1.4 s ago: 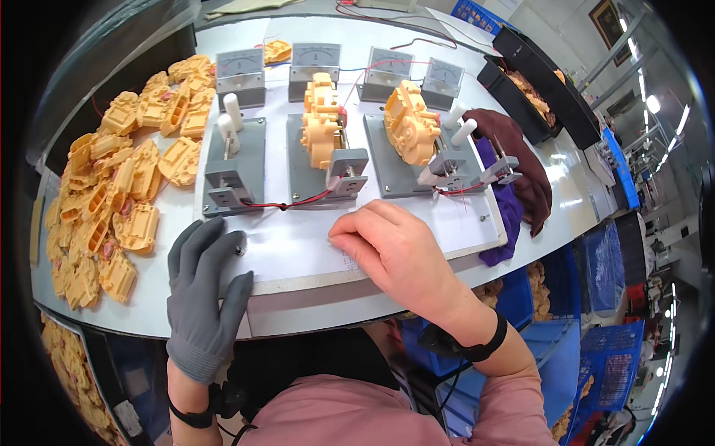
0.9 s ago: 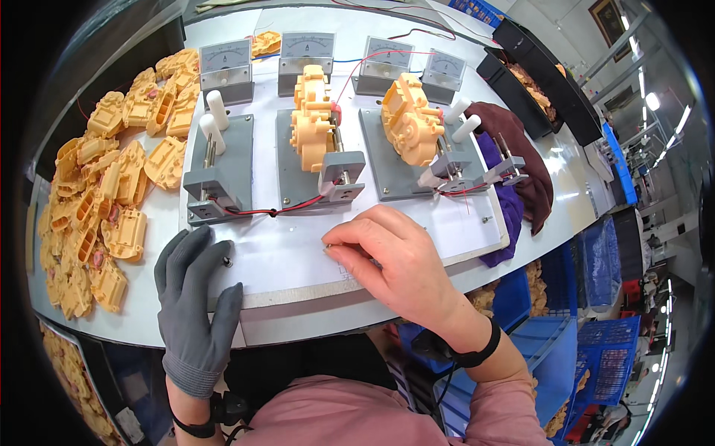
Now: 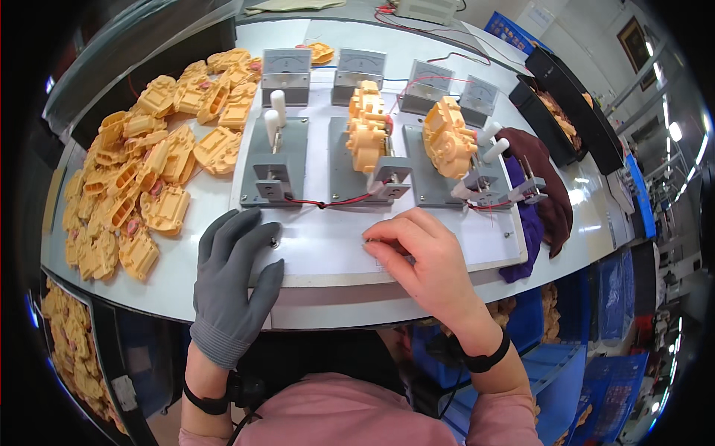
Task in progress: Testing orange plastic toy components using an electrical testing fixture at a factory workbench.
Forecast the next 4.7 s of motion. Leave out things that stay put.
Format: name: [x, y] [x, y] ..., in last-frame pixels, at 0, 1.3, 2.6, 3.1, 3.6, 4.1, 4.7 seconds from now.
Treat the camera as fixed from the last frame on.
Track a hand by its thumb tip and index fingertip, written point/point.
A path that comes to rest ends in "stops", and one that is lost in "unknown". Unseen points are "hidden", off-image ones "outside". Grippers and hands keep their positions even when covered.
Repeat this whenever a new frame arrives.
orange plastic toy gearbox: [366, 127] [366, 127] hidden [113, 111] hidden hidden hidden

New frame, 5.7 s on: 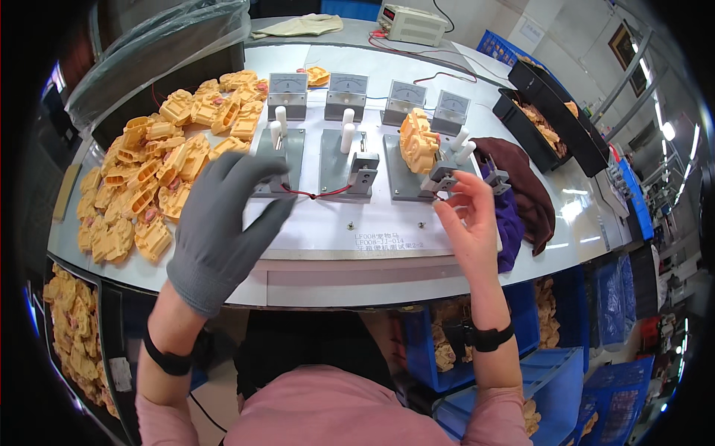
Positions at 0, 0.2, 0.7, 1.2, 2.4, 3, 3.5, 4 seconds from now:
orange plastic toy gearbox: [419, 140] [419, 140] [444, 163] [477, 195] hidden hidden hidden hidden
orange plastic toy gearbox: [152, 236] [152, 236] [152, 236] hidden [172, 255] [217, 268] [209, 262] [194, 167]
left hand: [282, 206]/[281, 173] [382, 164]/[415, 132] [415, 156]/[422, 148] [455, 197]/[478, 166] [187, 274]/[164, 251] [186, 273]/[219, 238] [213, 280]/[206, 219] [168, 154]/[197, 150]
right hand: [434, 208]/[454, 177] [429, 206]/[442, 180] [428, 209]/[439, 188] [449, 226]/[485, 185] [572, 243]/[575, 230] [245, 266]/[247, 220] [219, 297]/[211, 250] [284, 194]/[289, 167]

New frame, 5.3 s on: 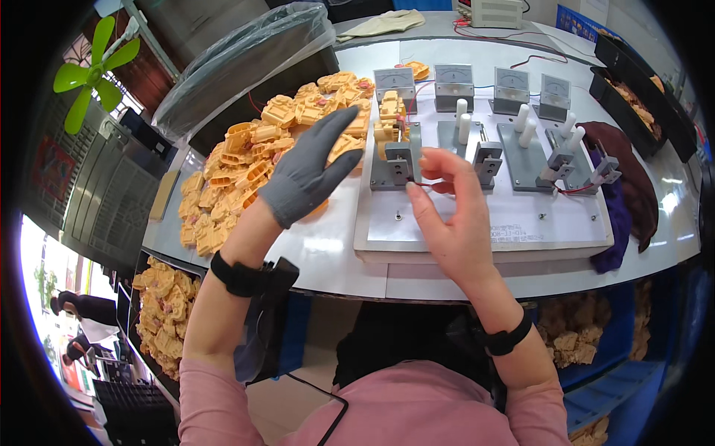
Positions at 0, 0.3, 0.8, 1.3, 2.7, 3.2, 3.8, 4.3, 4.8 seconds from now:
orange plastic toy gearbox: [313, 206] [310, 193] [322, 214] [324, 223] [314, 225] [316, 225] [295, 227] [320, 196] [387, 91]
left hand: [358, 163]/[357, 124] [313, 210]/[311, 173] [325, 238]/[330, 198] [327, 244]/[323, 205] [322, 243]/[308, 214] [322, 247]/[309, 215] [307, 240]/[291, 218] [273, 185]/[331, 168] [372, 91]/[392, 85]
right hand: [410, 192]/[422, 154] [407, 203]/[411, 190] [399, 212]/[401, 209] [414, 129]/[417, 111] [384, 130]/[400, 127] [386, 86]/[398, 75] [533, 205]/[530, 172] [506, 188]/[511, 157] [477, 196]/[485, 158]

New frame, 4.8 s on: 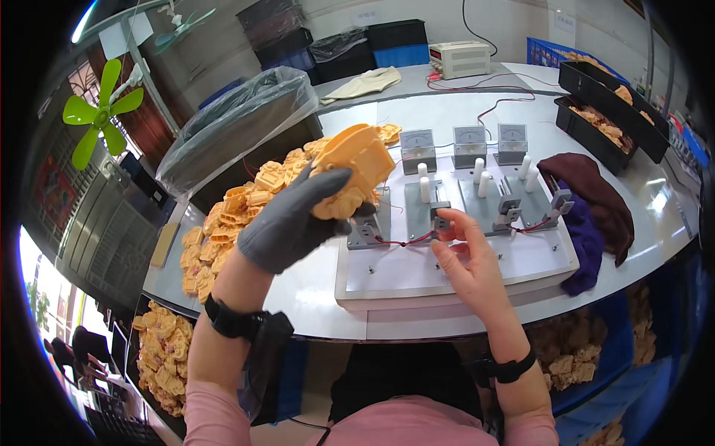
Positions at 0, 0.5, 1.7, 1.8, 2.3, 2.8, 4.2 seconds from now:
orange plastic toy gearbox: [351, 169] [411, 158] hidden hidden [423, 185] stops
left hand: [337, 174]/[357, 161] [389, 156]/[401, 141] [435, 220]/[447, 182] [433, 220]/[448, 179] [281, 287]/[279, 252] [295, 300]/[292, 284] [295, 296]/[291, 282]
right hand: [436, 247]/[442, 213] [435, 252]/[439, 224] [454, 235]/[455, 212] [458, 233]/[463, 206] [446, 264]/[447, 255] [448, 269]/[447, 262] [424, 205]/[431, 191]

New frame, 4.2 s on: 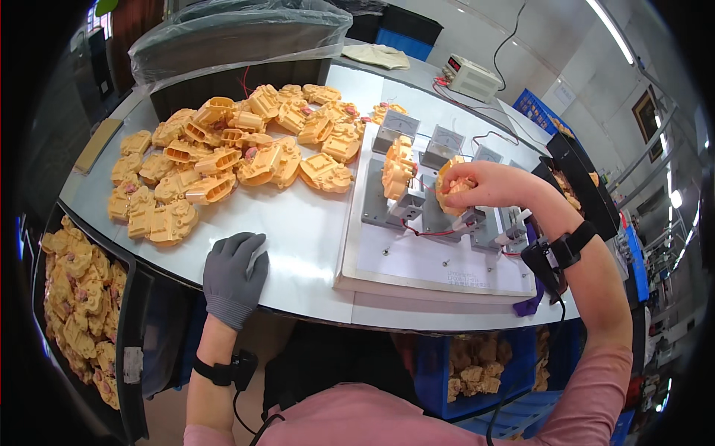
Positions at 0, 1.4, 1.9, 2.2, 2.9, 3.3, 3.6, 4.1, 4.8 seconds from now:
orange plastic toy gearbox: [261, 163] [256, 146] [453, 274] [476, 263] [502, 170] [481, 155] [495, 179] [501, 183] [496, 202]
left hand: [260, 255]/[259, 236] [246, 150]/[234, 119] [395, 284]/[393, 230] [458, 323]/[485, 259] [504, 155]/[496, 153] [501, 143]/[480, 134] [499, 187]/[497, 164] [518, 179]/[500, 163] [496, 224]/[510, 188]
right hand: [448, 203]/[447, 191] [463, 314]/[461, 302] [460, 304]/[466, 251] [449, 320]/[498, 258] [502, 250]/[507, 235] [504, 257]/[508, 244] [504, 259]/[508, 246] [505, 258]/[508, 245] [508, 252]/[517, 238]

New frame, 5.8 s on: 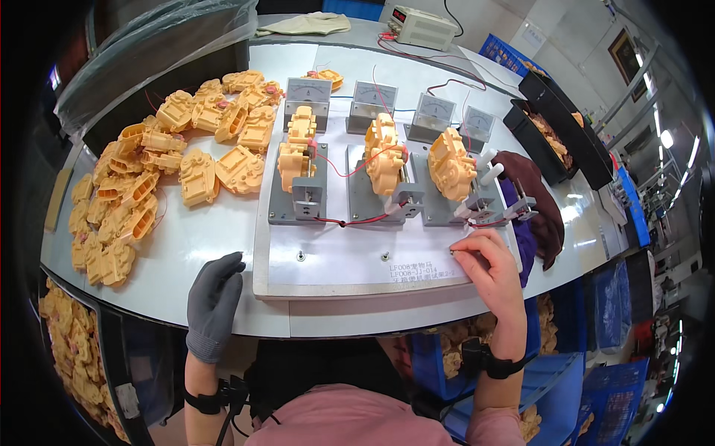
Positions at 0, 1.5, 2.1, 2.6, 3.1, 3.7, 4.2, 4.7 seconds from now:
left hand: [235, 280]/[237, 257] [235, 277]/[237, 255] [235, 277]/[237, 256] [235, 277]/[237, 255] [235, 276]/[236, 255] [240, 277]/[240, 255] [240, 279]/[240, 256] [254, 271]/[254, 250]
right hand: [460, 256]/[458, 249] [459, 255]/[457, 248] [458, 254]/[457, 247] [459, 250]/[459, 246] [459, 250]/[460, 246] [389, 259]/[391, 250] [388, 260]/[393, 253] [412, 242]/[411, 229]

